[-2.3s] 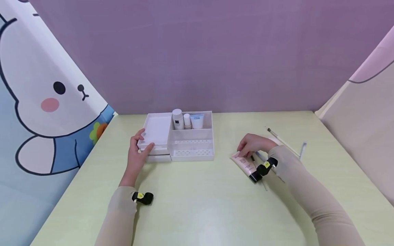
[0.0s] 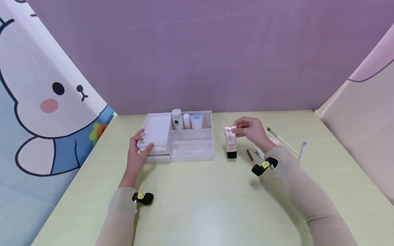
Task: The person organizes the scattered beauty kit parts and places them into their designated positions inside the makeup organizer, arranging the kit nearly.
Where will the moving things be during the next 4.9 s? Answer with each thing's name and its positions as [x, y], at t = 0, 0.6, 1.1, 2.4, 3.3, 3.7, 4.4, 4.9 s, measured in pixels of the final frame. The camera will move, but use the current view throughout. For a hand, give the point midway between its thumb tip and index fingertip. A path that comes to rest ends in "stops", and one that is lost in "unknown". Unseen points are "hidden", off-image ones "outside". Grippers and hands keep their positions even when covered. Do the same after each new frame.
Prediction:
pink BB cream tube with black cap: [231, 142] [228, 135] [224, 131] [214, 116] [208, 115] [207, 120] [207, 124] [207, 124]
right hand: [233, 129] [231, 123] [228, 119] [220, 106] [213, 108] [210, 114] [209, 119] [209, 120]

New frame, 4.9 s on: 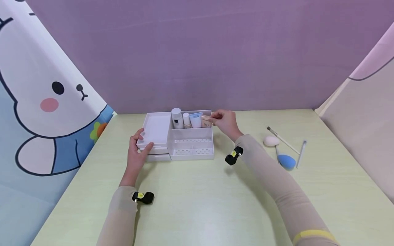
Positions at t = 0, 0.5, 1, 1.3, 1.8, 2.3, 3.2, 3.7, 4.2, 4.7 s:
pale pink makeup sponge: [272, 141] [272, 141] [272, 141] [272, 141] [272, 141] [272, 141] [272, 141] [270, 142] [268, 142] [262, 139]
right hand: [208, 119] [210, 118] [221, 116] [228, 117] [238, 124] [250, 130] [269, 134] [269, 138] [265, 139] [262, 136]

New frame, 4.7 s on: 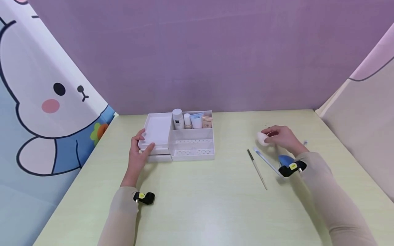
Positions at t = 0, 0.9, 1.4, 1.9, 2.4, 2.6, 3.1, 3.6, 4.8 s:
pale pink makeup sponge: [263, 139] [245, 140] [232, 142] [221, 142] [207, 146] [202, 147] [193, 148] [184, 150] [185, 151]
right hand: [262, 137] [244, 137] [231, 140] [220, 140] [206, 144] [202, 146] [191, 148] [184, 149] [191, 145]

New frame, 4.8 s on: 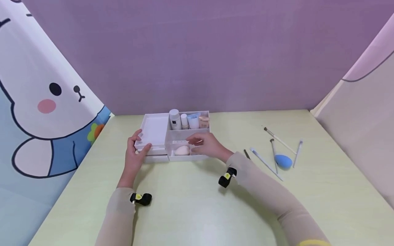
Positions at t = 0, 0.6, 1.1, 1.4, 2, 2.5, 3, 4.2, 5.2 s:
blue makeup sponge: [283, 161] [283, 161] [283, 161] [283, 161] [283, 161] [283, 161] [284, 161] [285, 161] [255, 154]
right hand: [188, 145] [212, 140] [231, 137] [242, 138] [260, 143] [272, 147] [278, 154] [283, 159] [253, 152]

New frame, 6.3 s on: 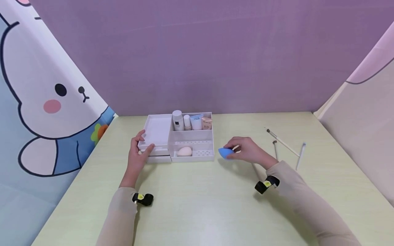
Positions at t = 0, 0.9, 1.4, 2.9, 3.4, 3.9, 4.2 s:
blue makeup sponge: [227, 153] [208, 151] [200, 148] [200, 152] stops
right hand: [225, 153] [207, 151] [200, 150] [197, 154] [204, 155] [224, 151] [233, 150]

